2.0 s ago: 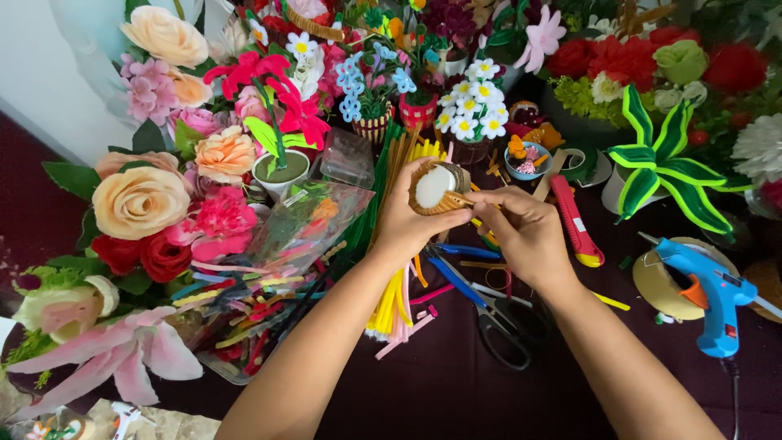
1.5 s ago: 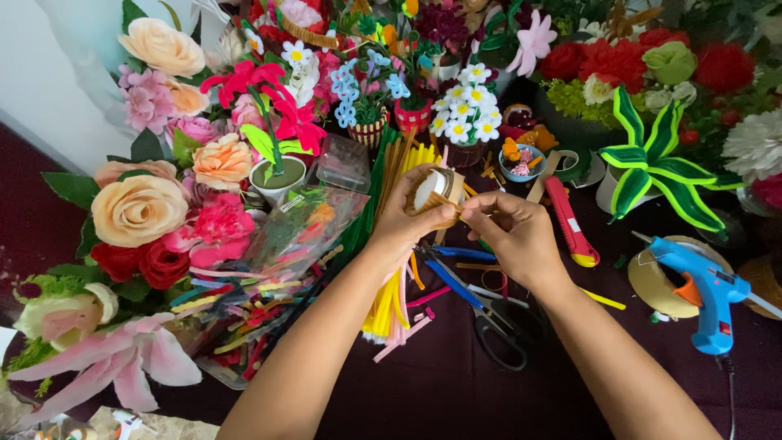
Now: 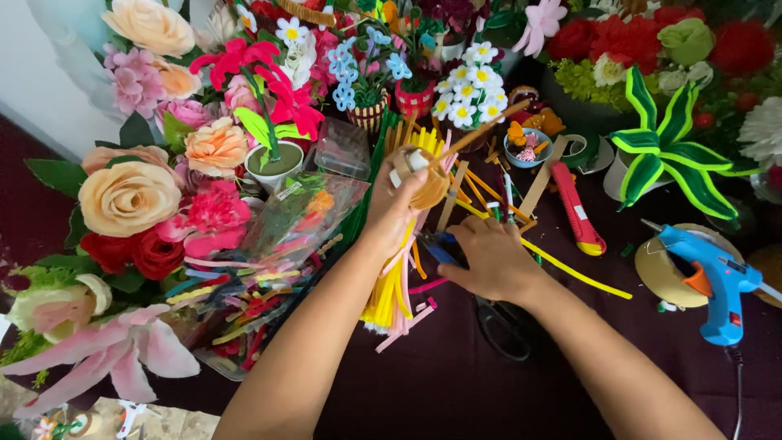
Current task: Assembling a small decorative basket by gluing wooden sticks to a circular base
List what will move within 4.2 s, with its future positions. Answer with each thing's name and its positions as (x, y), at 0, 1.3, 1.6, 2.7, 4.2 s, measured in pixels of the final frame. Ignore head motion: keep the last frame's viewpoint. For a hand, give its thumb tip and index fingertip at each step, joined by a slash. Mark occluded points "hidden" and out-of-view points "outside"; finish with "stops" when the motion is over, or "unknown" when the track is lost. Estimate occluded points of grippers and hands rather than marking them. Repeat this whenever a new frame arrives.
small brown basket with white round core: (419, 178) (424, 182) (407, 172) (440, 183) (431, 176)
blue-handled cutting pliers: (440, 248) (468, 202) (456, 228) (455, 250) (455, 250)
brown pipe cleaner: (479, 130) (499, 174) (545, 217) (545, 217) hidden
left hand: (426, 174)/(410, 153) (437, 188)/(424, 154) (418, 175)/(400, 143) (470, 209)/(444, 151) (451, 190)/(428, 146)
right hand: (436, 270)/(452, 232) (464, 210)/(470, 230) (445, 241)/(464, 217) (468, 191)/(470, 192) (487, 187)/(485, 174)

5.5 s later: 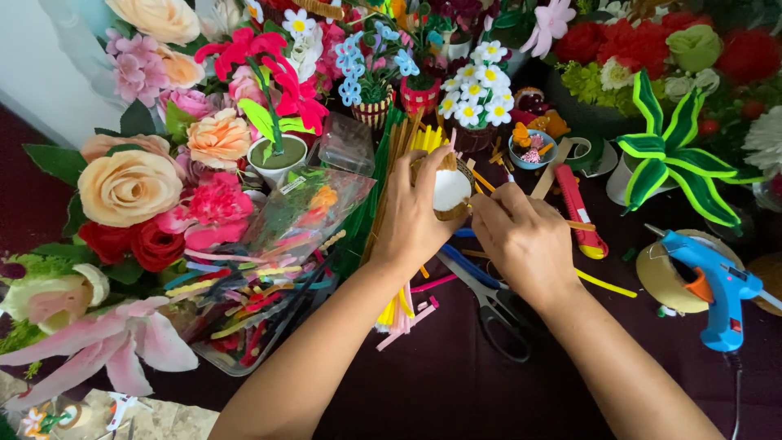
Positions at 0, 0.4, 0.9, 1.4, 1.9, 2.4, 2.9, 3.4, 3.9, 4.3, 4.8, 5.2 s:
small brown basket with white round core: (447, 189) (448, 191) (448, 192) (446, 190) (446, 191) (440, 179) (449, 190) (450, 191) (462, 200) (457, 206) (426, 178) (417, 174)
blue-handled cutting pliers: (459, 252) (459, 252) (459, 252) (459, 252) (459, 252) (459, 252) (459, 252) (459, 252) (459, 252) (459, 252) (459, 252) (486, 200)
brown pipe cleaner: (538, 214) (536, 218) (536, 217) (530, 213) (531, 213) (468, 190) (476, 204) (474, 202) (477, 214) (483, 211) (476, 154) (465, 146)
left hand: (467, 209)/(449, 148) (460, 210)/(449, 154) (467, 208)/(446, 156) (466, 206)/(443, 151) (465, 210)/(442, 156) (469, 200)/(442, 153) (453, 183)/(451, 162) (447, 186)/(452, 166) (448, 182)/(471, 169) (466, 219)/(464, 174) (434, 179)/(420, 156) (425, 177)/(412, 151)
right hand: (484, 204)/(483, 209) (480, 206)/(481, 209) (478, 204)/(476, 210) (483, 199)/(472, 203) (479, 201)/(472, 206) (480, 197)/(473, 194) (470, 208)/(476, 199) (476, 205)/(476, 204) (477, 212)/(475, 207) (480, 208)/(470, 202) (456, 275)/(468, 225) (482, 215)/(478, 195)

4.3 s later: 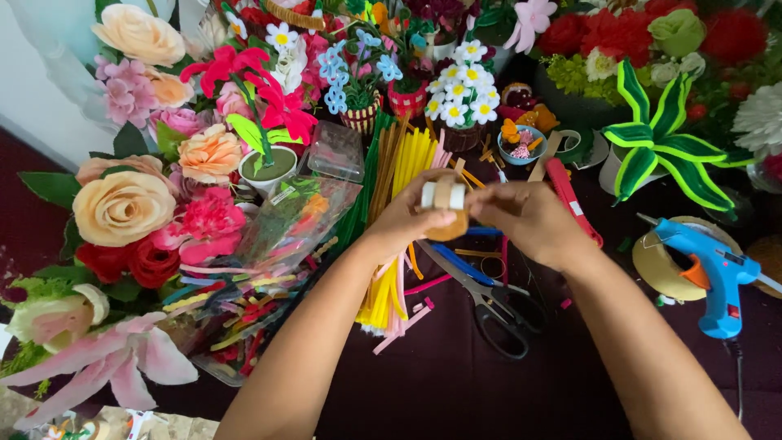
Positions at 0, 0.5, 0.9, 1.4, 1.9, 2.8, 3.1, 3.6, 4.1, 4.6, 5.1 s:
small brown basket with white round core: (444, 207) (414, 180) (404, 176) (412, 181) (412, 181) (410, 176) (434, 166) (445, 166) (440, 171) (438, 169) (446, 174)
blue-handled cutting pliers: (455, 249) (455, 249) (473, 199) (457, 203) (455, 200) (451, 253) stops
brown pipe cleaner: (467, 210) (459, 153) (448, 147) (466, 162) (470, 161) (480, 252) hidden hidden hidden hidden hidden
left hand: (452, 218)/(451, 174) (420, 180)/(407, 158) (412, 179)/(398, 154) (423, 188)/(413, 155) (423, 187)/(411, 153) (423, 178)/(401, 149) (455, 178)/(428, 136) (467, 191)/(445, 135) (469, 191)/(436, 141) (466, 190)/(427, 138) (470, 199)/(444, 143)
right hand: (466, 207)/(455, 202) (449, 275)/(460, 224) (469, 214)/(467, 193) (459, 213)/(445, 212) (455, 204)/(462, 234) (465, 198)/(459, 189) (465, 168)/(458, 166) (467, 176)/(462, 177) (465, 174)/(464, 174) (465, 175)/(466, 170) (463, 184)/(466, 183)

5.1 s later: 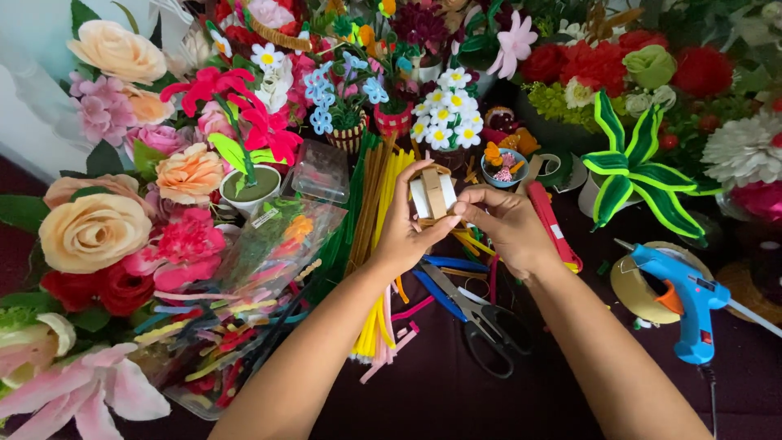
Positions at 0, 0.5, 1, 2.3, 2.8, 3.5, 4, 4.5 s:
small brown basket with white round core: (433, 196) (407, 187) (418, 191) (429, 205) (428, 205) (419, 191) (427, 196) (428, 202)
brown pipe cleaner: hidden hidden (471, 176) (451, 201) (450, 199) (442, 200) (444, 204) (443, 210)
left hand: (456, 221)/(431, 166) (412, 183)/(403, 160) (454, 213)/(419, 166) (444, 231)/(428, 172) (446, 225)/(426, 169) (455, 206)/(419, 163) (446, 213)/(424, 170) (432, 201)/(423, 174)
right hand: (449, 206)/(452, 205) (439, 234)/(445, 222) (489, 179)/(485, 171) (458, 212)/(455, 217) (457, 212)/(451, 211) (460, 206)/(453, 195) (455, 213)/(458, 202) (447, 213)/(450, 199)

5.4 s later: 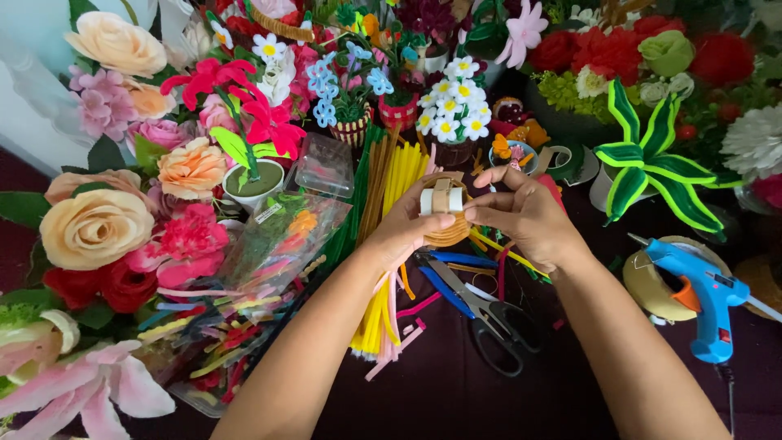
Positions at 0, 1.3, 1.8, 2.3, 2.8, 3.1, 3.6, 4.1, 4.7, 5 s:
small brown basket with white round core: (444, 210) (425, 191) (426, 193) (430, 194) (439, 192) (442, 191) (395, 163) (403, 172) stops
left hand: (453, 220)/(451, 178) (449, 211)/(424, 159) (444, 213)/(422, 159) (452, 217)/(432, 166) (462, 230)/(437, 158) (471, 223)/(443, 155) (423, 177)/(389, 142) (441, 190)/(406, 149) (444, 197)/(409, 154) (446, 200)/(408, 152)
right hand: (463, 219)/(472, 187) (453, 199)/(459, 194) (448, 206)/(451, 198) (450, 208)/(448, 200) (457, 200)/(453, 199) (456, 201)/(450, 199) (399, 270)/(385, 276) (361, 289)/(370, 292) (362, 339)/(365, 328) (370, 311)/(356, 312)

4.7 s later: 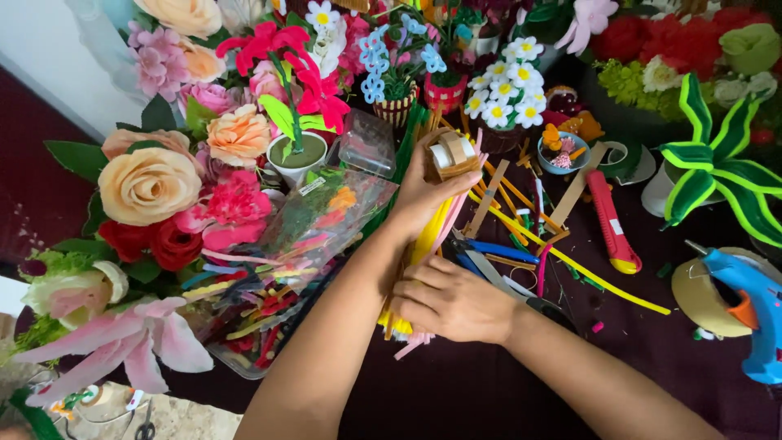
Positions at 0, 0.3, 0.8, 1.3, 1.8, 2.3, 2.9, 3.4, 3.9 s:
small brown basket with white round core: (451, 155) (453, 158) (455, 160) (455, 161) (454, 158) (468, 166) (473, 174) (477, 177) (480, 181)
long brown pipe cleaner: hidden hidden (421, 275) (589, 351) (668, 355) (561, 221) (603, 249) (600, 248) (596, 246)
left hand: (491, 184)/(456, 136) (493, 187)/(455, 135) (493, 190)/(460, 134) (479, 186)/(458, 134) (479, 181)/(450, 133) (498, 190)/(466, 124) (487, 196)/(485, 138) (490, 197)/(494, 145) (486, 203)/(494, 151)
right hand: (399, 319)/(401, 308) (407, 292)/(392, 292) (436, 309)/(429, 294) (692, 370)/(674, 353) (730, 246)/(678, 261) (512, 192)/(509, 189) (514, 195)/(512, 202) (513, 198)/(512, 206) (512, 201)/(509, 208)

